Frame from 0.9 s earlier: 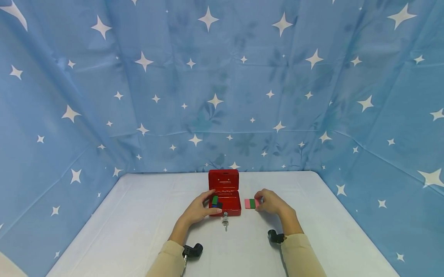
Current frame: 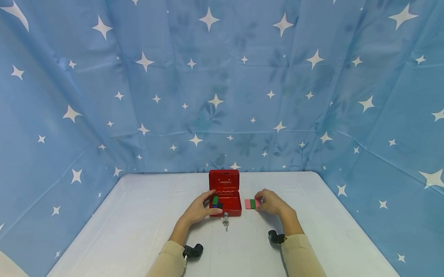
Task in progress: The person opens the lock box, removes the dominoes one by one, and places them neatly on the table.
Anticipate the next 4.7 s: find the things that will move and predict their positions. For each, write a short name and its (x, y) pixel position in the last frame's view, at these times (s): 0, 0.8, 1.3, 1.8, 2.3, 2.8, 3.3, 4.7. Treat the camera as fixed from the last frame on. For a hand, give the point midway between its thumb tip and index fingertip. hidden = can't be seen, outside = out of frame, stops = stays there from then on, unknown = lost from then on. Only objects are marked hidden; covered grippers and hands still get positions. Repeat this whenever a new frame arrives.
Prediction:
right hand: (259, 206) (259, 206) (259, 206) (258, 202) (254, 199) (249, 196) (240, 195) (230, 200)

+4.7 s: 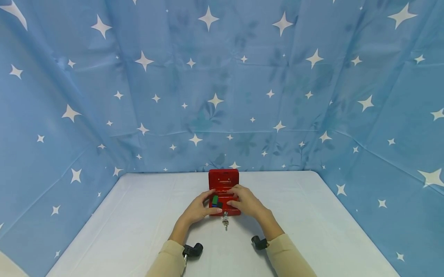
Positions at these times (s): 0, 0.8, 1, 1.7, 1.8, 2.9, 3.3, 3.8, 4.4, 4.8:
right hand: (230, 199) (228, 201) (227, 202) (226, 203) (226, 203) (223, 204) stops

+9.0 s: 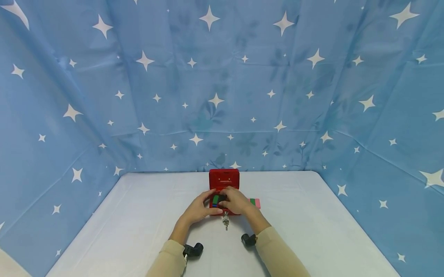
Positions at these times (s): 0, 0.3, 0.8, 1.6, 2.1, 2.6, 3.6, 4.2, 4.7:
black domino: (222, 198) (223, 198) (224, 196) (226, 194) (228, 193) (229, 193) (234, 192) (238, 191) (240, 193)
right hand: (222, 201) (223, 199) (224, 198) (227, 195) (229, 194) (230, 194) (236, 192) (240, 192) (241, 194)

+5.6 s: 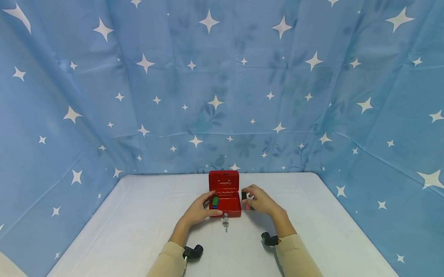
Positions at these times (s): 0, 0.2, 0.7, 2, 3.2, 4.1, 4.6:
black domino: (244, 195) (245, 196) (248, 197) (252, 197) (257, 198) (260, 200) (261, 201)
right hand: (246, 197) (247, 198) (250, 199) (255, 200) (260, 200) (262, 203) (264, 203)

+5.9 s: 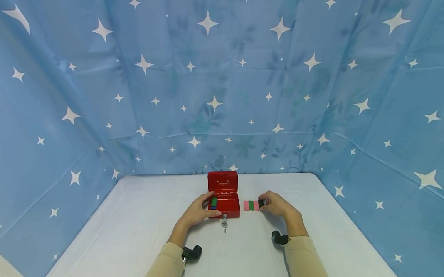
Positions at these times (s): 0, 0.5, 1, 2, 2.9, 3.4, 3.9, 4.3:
right hand: (263, 205) (263, 206) (263, 206) (262, 207) (255, 199) (246, 199) (243, 198) (237, 198)

